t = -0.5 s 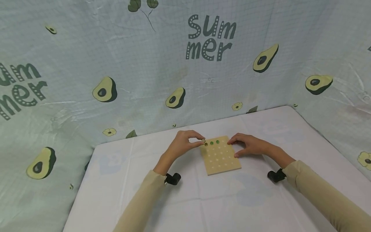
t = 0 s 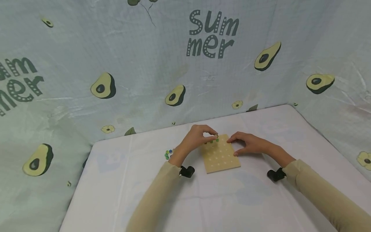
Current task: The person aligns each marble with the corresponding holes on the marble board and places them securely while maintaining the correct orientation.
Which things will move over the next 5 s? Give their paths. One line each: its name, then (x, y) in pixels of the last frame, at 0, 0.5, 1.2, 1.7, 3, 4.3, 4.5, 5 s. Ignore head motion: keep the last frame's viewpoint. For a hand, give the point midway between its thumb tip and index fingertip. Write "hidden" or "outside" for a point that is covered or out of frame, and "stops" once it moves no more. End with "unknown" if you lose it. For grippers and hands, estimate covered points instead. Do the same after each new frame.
left hand: (215, 136) (221, 134) (221, 138) (222, 138) (169, 147) (166, 152) stops

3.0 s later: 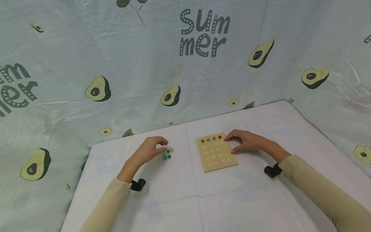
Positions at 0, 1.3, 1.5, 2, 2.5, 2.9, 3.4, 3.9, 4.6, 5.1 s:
yellow marble: hidden (164, 153) (164, 153) (164, 151) (165, 149) (169, 147) (177, 146) (186, 146) (199, 143) (203, 144)
left hand: (166, 147) (163, 153) (162, 153) (161, 152) (161, 150) (166, 148) (174, 147) (183, 147) (197, 145) (201, 145)

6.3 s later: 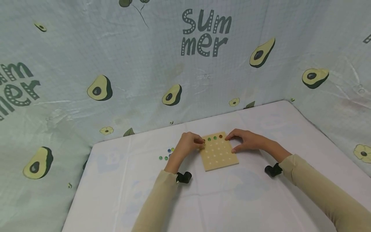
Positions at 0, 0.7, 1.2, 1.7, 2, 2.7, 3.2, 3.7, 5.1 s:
green marble: (161, 158) (161, 158) hidden hidden hidden (160, 158) (161, 158) (161, 158) (173, 149)
left hand: (202, 145) (201, 144) (183, 146) (166, 151) (162, 155) (160, 158) (160, 158) (160, 158) (172, 150)

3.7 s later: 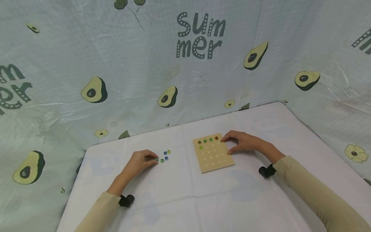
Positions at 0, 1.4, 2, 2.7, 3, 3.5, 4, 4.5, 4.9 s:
green marble: (157, 160) (169, 150) (176, 149) (179, 147) (184, 145) (191, 143) (201, 139) (204, 140) (205, 140)
left hand: (156, 160) (168, 152) (175, 151) (178, 149) (183, 147) (190, 145) (199, 140) (202, 140) (203, 141)

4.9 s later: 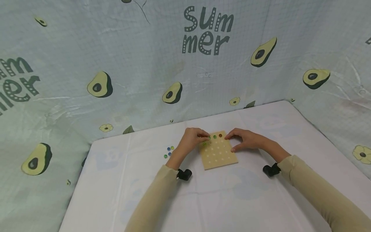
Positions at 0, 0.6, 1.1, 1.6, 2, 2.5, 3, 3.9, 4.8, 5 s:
left hand: (207, 138) (209, 142) (209, 142) (208, 141) (194, 144) (172, 150) (163, 157) (164, 158) (164, 152) (164, 151)

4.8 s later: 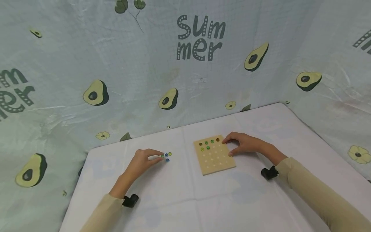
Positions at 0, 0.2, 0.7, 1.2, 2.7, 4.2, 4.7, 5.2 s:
green marble: (163, 156) (163, 156) (167, 155) (172, 154) (199, 143) (213, 141) stops
left hand: (161, 158) (161, 157) (165, 157) (170, 156) (196, 144) (211, 143) stops

